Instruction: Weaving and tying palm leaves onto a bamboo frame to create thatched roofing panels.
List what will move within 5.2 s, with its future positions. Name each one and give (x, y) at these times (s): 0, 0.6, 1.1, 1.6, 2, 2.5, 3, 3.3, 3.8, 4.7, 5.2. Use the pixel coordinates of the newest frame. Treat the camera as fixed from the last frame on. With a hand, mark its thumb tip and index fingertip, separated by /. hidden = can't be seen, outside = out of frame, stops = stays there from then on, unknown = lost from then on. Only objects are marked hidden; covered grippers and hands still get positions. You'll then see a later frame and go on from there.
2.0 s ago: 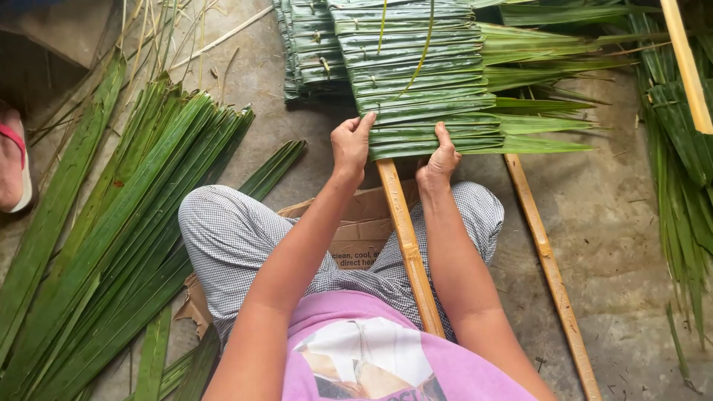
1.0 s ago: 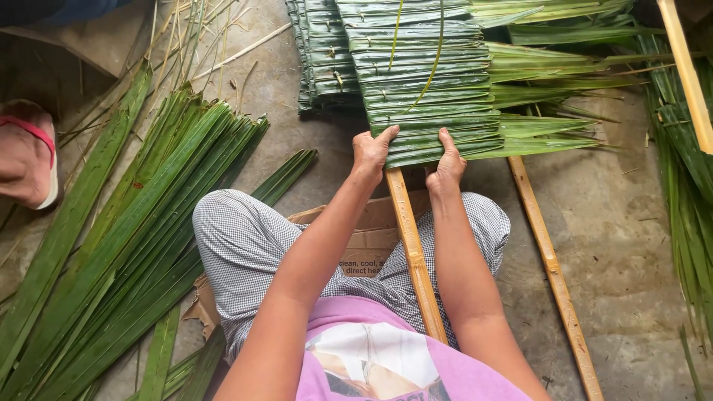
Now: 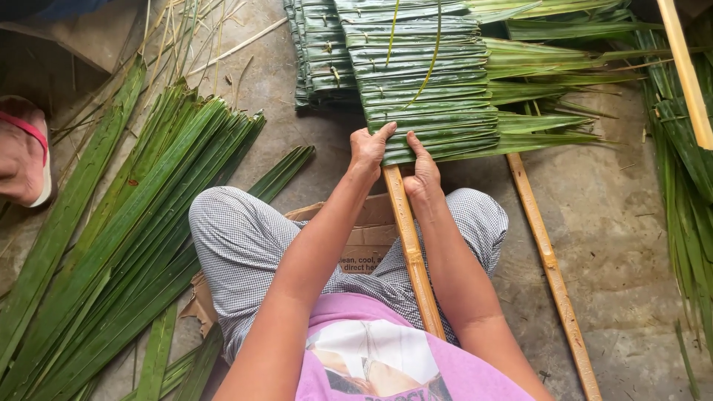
thin green binding strip: (437, 45) (437, 45) (432, 41) (433, 39) (424, 44) (433, 67) (431, 129) (434, 86) (413, 51) (415, 80) (414, 82)
left hand: (394, 122)/(389, 131) (380, 70)/(380, 72) (388, 56)/(387, 56) (383, 79)/(382, 79) (397, 121)/(398, 118) (397, 122)/(394, 121) (396, 128)/(391, 127) (397, 126)/(390, 125) (385, 146)/(386, 140) (374, 176)/(372, 156) (372, 153)/(374, 147)

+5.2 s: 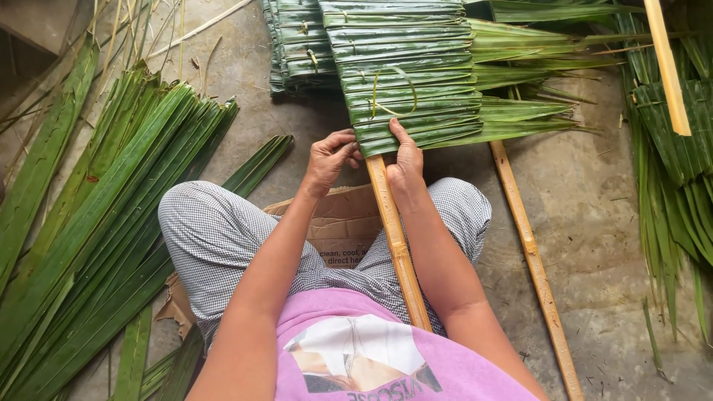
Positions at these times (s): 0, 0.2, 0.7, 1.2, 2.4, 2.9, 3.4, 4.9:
thin green binding strip: (398, 69) (398, 68) (400, 66) (401, 65) (402, 68) (402, 108) (386, 83) (391, 97)
left hand: (356, 145)/(357, 138) (364, 148)/(370, 147) (365, 143)/(369, 147) (370, 143)/(376, 146) (380, 132)/(377, 129) (406, 82)/(406, 73) (384, 12)/(391, 12) (397, 126)/(393, 131)

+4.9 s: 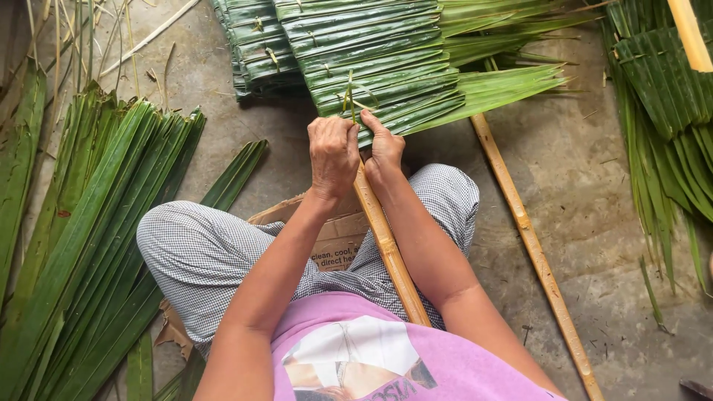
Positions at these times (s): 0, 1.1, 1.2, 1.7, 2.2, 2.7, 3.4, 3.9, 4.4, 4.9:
palm thatch panel on bamboo slat: (379, 76) (380, 75) (380, 76) (375, 73) (371, 75) (371, 72) (365, 70) (348, 80) (339, 60) (344, 57)
thin green binding strip: (351, 91) (379, 100) (380, 72) (372, 57) (379, 68) (376, 74) (327, 42) stops
left hand: (359, 122)/(355, 127) (402, 162)/(413, 141) (400, 160)/(402, 131) (379, 153)/(390, 154) (394, 169)/(403, 171) (395, 176)/(405, 172) (316, 184)/(332, 182) (319, 182)/(333, 190) (333, 194)/(337, 197) (336, 196)/(338, 196)
right hand: (362, 107)/(372, 120) (354, 104)/(374, 124) (356, 105)/(373, 124) (360, 106)/(365, 121) (350, 106)/(360, 112) (353, 108)/(367, 115) (369, 114)/(366, 122) (368, 191)/(362, 215) (353, 167)/(352, 196) (355, 158)/(352, 182)

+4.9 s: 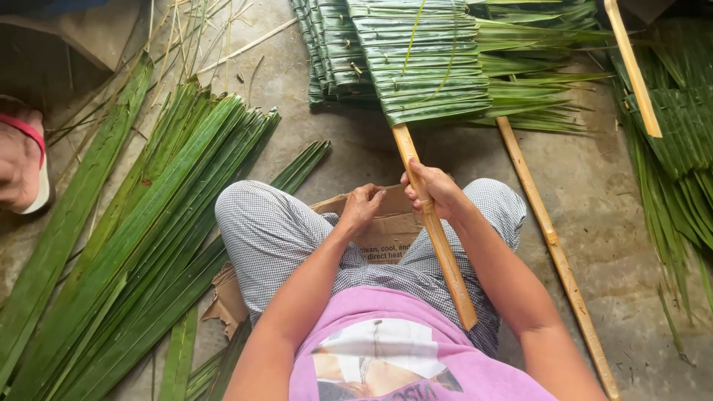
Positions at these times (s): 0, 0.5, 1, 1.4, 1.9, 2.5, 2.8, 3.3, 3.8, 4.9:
left hand: (383, 193)/(383, 194) (355, 179)/(358, 177) (263, 145)/(263, 141) (237, 141)/(234, 138) (187, 163)/(170, 154) (201, 169)/(177, 158) (198, 157)/(167, 141) (203, 170)/(170, 159) (189, 161)/(166, 158) (230, 167)/(205, 160)
right hand: (414, 156)/(406, 179) (415, 135)/(422, 150) (419, 133)/(420, 132) (421, 134)/(419, 134) stops

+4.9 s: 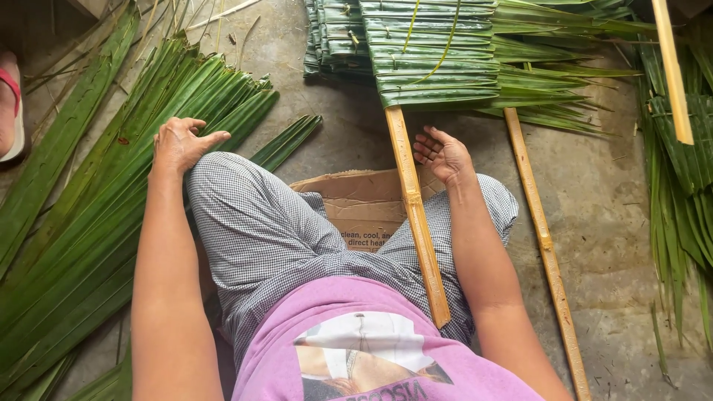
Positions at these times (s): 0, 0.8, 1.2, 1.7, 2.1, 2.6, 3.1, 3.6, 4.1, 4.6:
broad green palm leaf: hidden hidden hidden (134, 193) (103, 162) (155, 122) (264, 108) (303, 112) (319, 114) (323, 118)
narrow green palm leaf: hidden hidden hidden hidden (108, 190) (166, 144) (303, 129) (325, 128) (329, 126) (320, 102)
left hand: (227, 137)/(202, 127) (191, 130)/(174, 117) (192, 131)/(176, 119) (196, 135)/(188, 125) (168, 102)/(154, 71) (223, 45)/outside (378, 112)/(401, 99) (411, 102)/(428, 66) (344, 134)/(342, 118) (322, 99)/(326, 98)
right hand: (432, 127)/(428, 127) (433, 127)/(429, 126) (432, 127)/(428, 126) (432, 126)/(428, 126) (436, 126)/(428, 126) (438, 124)/(430, 124) (434, 135)/(438, 130) (440, 133)/(456, 77) (446, 125)/(457, 82) (450, 116)/(455, 88)

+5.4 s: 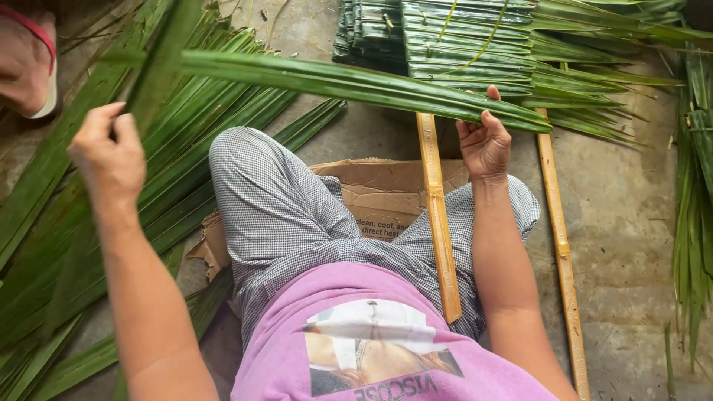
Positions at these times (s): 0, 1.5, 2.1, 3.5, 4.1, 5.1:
broad green palm leaf: (334, 80) (350, 53) (348, 50) (348, 48) (346, 47) (351, 51)
narrow green palm leaf: (139, 106) (23, 216) stops
left hand: (120, 119)/(123, 105) (202, 134)/(176, 116) (219, 139)/(200, 123) (163, 106)/(170, 120) (180, 125)/(170, 114) (179, 127)/(164, 122)

